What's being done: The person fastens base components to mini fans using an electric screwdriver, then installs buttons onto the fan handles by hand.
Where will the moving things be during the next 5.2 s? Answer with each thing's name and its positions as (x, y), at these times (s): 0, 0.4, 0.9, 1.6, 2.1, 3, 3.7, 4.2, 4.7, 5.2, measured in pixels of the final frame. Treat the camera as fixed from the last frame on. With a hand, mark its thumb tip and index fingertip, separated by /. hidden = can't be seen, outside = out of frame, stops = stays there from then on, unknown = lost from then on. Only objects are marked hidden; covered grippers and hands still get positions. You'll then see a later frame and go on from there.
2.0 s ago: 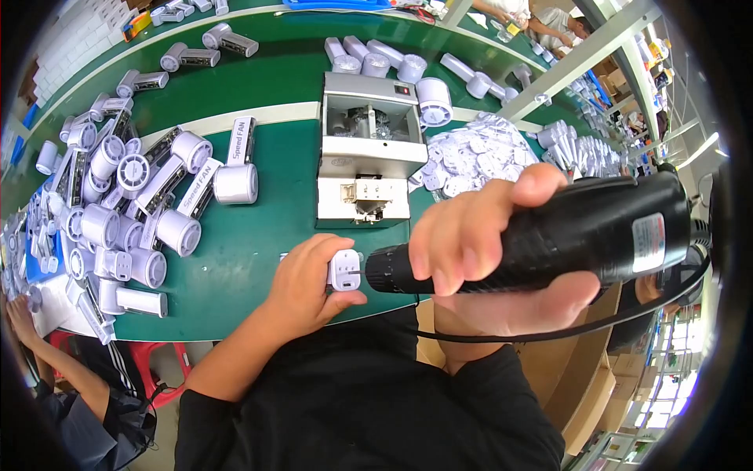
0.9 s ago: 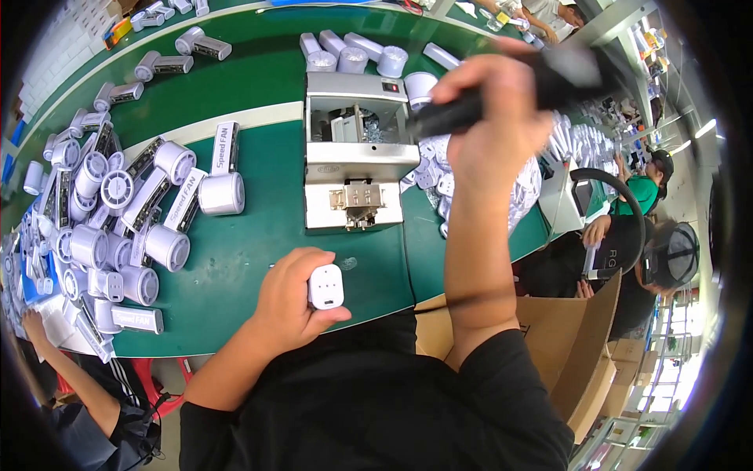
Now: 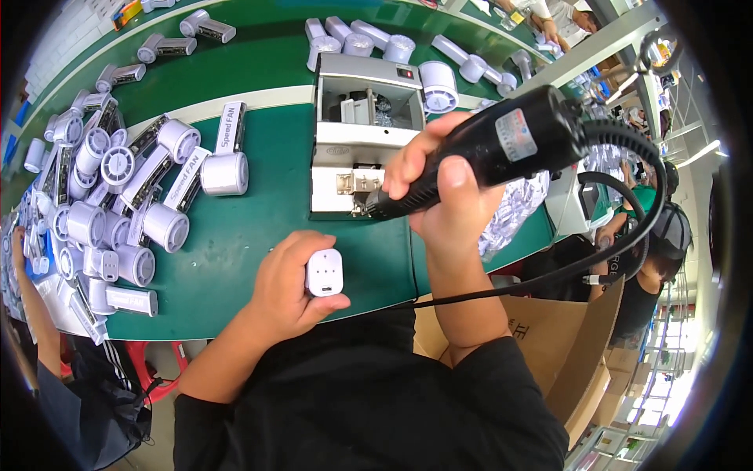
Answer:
black electric screwdriver: (476, 153) (544, 247) (550, 265) (557, 237) (542, 229) (626, 226) (435, 69) stops
white mini fan: (324, 273) (332, 273) (334, 272) (333, 274) (330, 273) (206, 27) stops
white mini fan: (320, 44) (320, 44) (320, 44) (320, 44) (320, 44) (320, 44) (296, 4) (248, 286) (283, 268) (295, 272)
left hand: (354, 305)/(328, 242) (360, 304)/(337, 242) (360, 310)/(335, 242) (361, 313)/(332, 247) (356, 311)/(333, 247) (267, 47)/(296, 33) (224, 29)/outside (247, 251)/(201, 219) (313, 269)/(288, 227) (322, 271)/(305, 237)
right hand: (449, 167)/(429, 116) (623, 322)/(582, 141) (600, 359)/(571, 212) (627, 285)/(578, 137) (605, 304)/(529, 154) (594, 286)/(593, 199) (488, 202)/(501, 160) (448, 185)/(452, 177) (451, 221)/(450, 205) (420, 238)/(435, 222)

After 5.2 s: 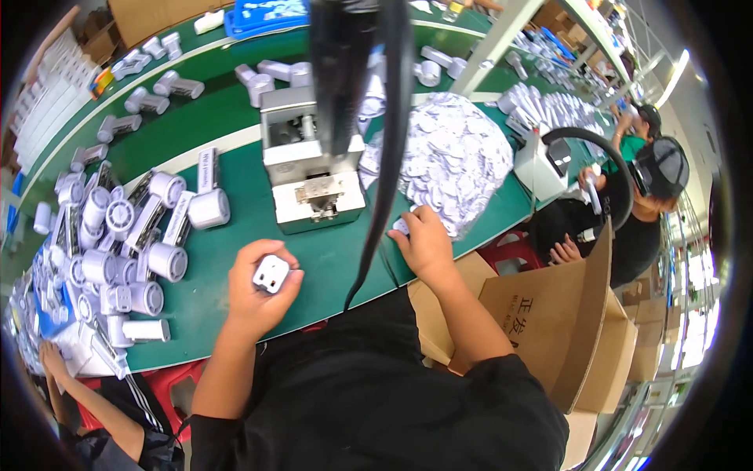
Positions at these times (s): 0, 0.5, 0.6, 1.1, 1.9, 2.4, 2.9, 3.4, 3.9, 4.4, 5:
black electric screwdriver: (341, 65) (341, 65) (341, 65) (312, 100) (452, 156) (417, 166) (388, 128) (404, 146) (395, 140) (524, 126) (487, 113)
white mini fan: (272, 274) (285, 281) (284, 282) (277, 267) (290, 263) (290, 262) (279, 264) (290, 262) (293, 262) (169, 79) (162, 87)
white mini fan: (255, 84) (255, 84) (255, 84) (255, 84) (255, 84) (255, 84) (255, 84) (255, 84) (255, 84) (255, 84) (220, 90)
white square base cap: (401, 226) (294, 275) (296, 277) (288, 264) (301, 263) (304, 263) (288, 266) (302, 261) (307, 264) hidden hidden
left hand: (298, 273)/(276, 244) (320, 296)/(315, 234) (321, 299)/(314, 232) (304, 284)/(290, 244) (318, 284)/(296, 241) (326, 286)/(301, 240) (310, 296)/(281, 244) (324, 291)/(292, 241) (323, 293)/(302, 245) (183, 96)/(196, 77) (192, 100)/(203, 78)
right hand: (395, 234)/(406, 217) (334, 276)/(312, 278) (335, 285)/(310, 281) (263, 168)/(272, 88) (436, 162)/(381, 99) (363, 211)/(335, 129) (331, 146)/(339, 118) (397, 163)/(346, 88) (371, 215)/(352, 103) (523, 170)/(513, 102) (428, 142)/(436, 88)

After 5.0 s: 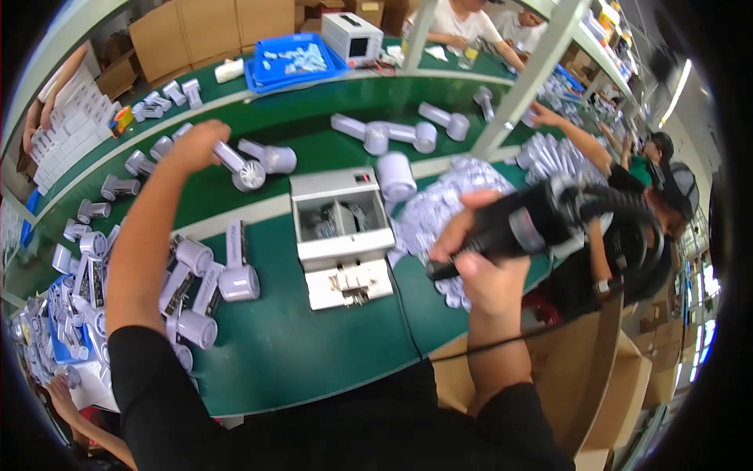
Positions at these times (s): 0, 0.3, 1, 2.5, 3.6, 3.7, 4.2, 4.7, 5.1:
black electric screwdriver: (512, 230) (423, 202) (423, 202) (420, 240) (431, 240) (421, 242) (422, 236) (448, 326) (451, 301)
white mini fan: (239, 166) (157, 215) (309, 367) (324, 358) (329, 356) (329, 357) (332, 355) (334, 352) (339, 351)
white square base cap: hidden hidden (404, 284) (326, 355) (332, 354) (332, 355) (335, 353) (338, 350) (343, 349)
left hand: (210, 165)/(220, 143) (137, 196)/(122, 166) (339, 371)/(313, 339) (344, 377)/(324, 333) (351, 382)/(324, 331) (350, 383)/(324, 332) unknown
right hand: (455, 266)/(462, 193) (455, 232)/(449, 217) (411, 282)/(405, 267) (372, 267)/(378, 230) (373, 276)/(382, 226) (363, 275)/(375, 233) (361, 271)/(371, 231) (470, 365)/(423, 259) (417, 358)/(392, 276)

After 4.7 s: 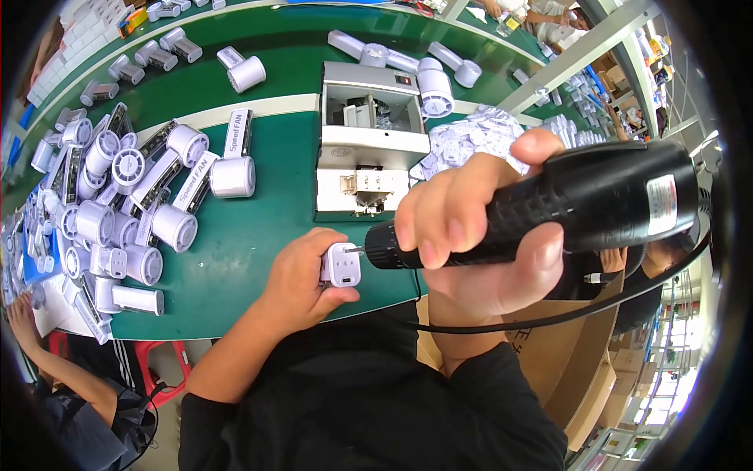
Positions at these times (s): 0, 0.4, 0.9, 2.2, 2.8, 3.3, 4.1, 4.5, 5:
black electric screwdriver: (541, 210) (536, 189) (593, 175) (297, 114) (297, 114) (491, 124) (553, 112) (551, 127) (472, 154)
white mini fan: (340, 265) (343, 266) (245, 9) hidden (188, 34) stops
white mini fan: (242, 69) (242, 69) (242, 69) (240, 300) (319, 280) (308, 286) (307, 293) (292, 286) (312, 294)
white square base cap: (344, 264) (348, 265) (276, 23) hidden hidden hidden hidden hidden hidden
white square base cap: hidden hidden hidden hidden (353, 254) (309, 282) (306, 293) (292, 287) (313, 295)
left hand: (362, 299)/(339, 239) (364, 299)/(345, 243) (260, 41)/(275, 19) (261, 284)/(218, 240) (343, 304)/(311, 238) (334, 311)/(321, 259) (333, 318)/(317, 262) (321, 316)/(304, 256) (342, 319)/(325, 264)
right hand: (583, 248)/(527, 121) (526, 229)/(485, 135) (587, 214)/(571, 131) (451, 175)/(448, 160) (375, 255)/(360, 233) (417, 179)/(484, 101) (538, 98)/(534, 43) (568, 131)/(560, 81) (466, 164)/(439, 120)

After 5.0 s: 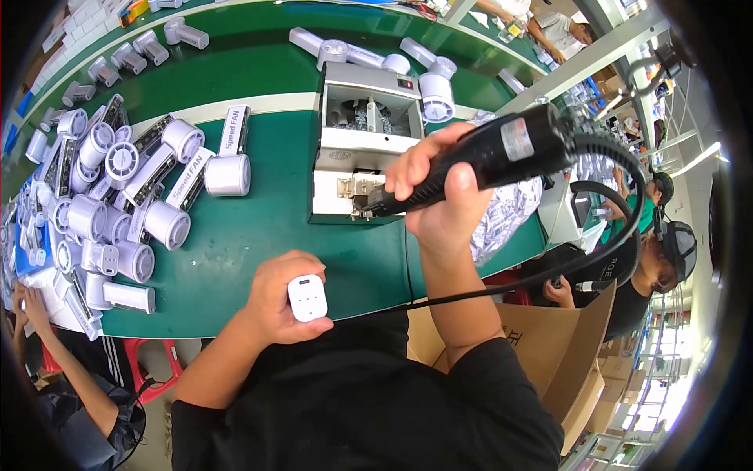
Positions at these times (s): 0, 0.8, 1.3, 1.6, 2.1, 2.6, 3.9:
black electric screwdriver: (471, 162) (467, 148) (541, 244) (542, 268) (509, 167) (486, 180) (611, 185)
white mini fan: (307, 298) (327, 289) (337, 284) (341, 286) (333, 291) (334, 290) (199, 29)
white square base cap: (307, 298) (332, 290) (342, 284) (345, 286) (338, 289) (339, 288) (220, 41)
left hand: (336, 323)/(320, 268) (357, 317)/(335, 262) (362, 311)/(343, 258) (365, 312)/(348, 257) (362, 321)/(340, 262) (363, 321)/(339, 260) (213, 53)/(230, 31)
right hand: (468, 175)/(441, 128) (440, 160)/(423, 120) (615, 310)/(570, 153) (598, 341)/(552, 192) (543, 207)/(480, 118) (497, 206)/(454, 138) (604, 268)/(593, 171)

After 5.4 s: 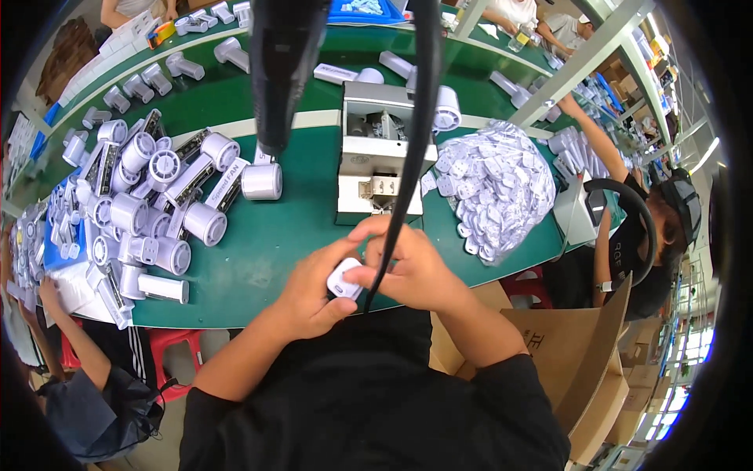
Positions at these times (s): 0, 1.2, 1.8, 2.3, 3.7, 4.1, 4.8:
black electric screwdriver: (280, 65) (548, 233) (537, 237) (472, 154) (575, 164) (552, 159) (206, 70)
white mini fan: (342, 281) (363, 275) (368, 277) (360, 275) (250, 52) (243, 58) (243, 58)
white mini fan: (351, 77) (351, 77) (351, 77) (351, 77) (351, 77) (329, 65) (346, 268)
white square base cap: (346, 278) (365, 276) (371, 279) (362, 279) (266, 73) hidden hidden
left hand: (362, 310)/(358, 247) (378, 304)/(362, 251) (383, 310)/(369, 254) (378, 312)/(361, 254) (254, 81)/(270, 66) (281, 89)/(292, 69) (261, 279)/(228, 218)
right hand: (353, 268)/(356, 238) (591, 271)/(545, 158) (548, 272)/(511, 190) (432, 161)/(434, 134) (563, 238)/(560, 162) (531, 185)/(514, 125) (448, 205)/(447, 196)

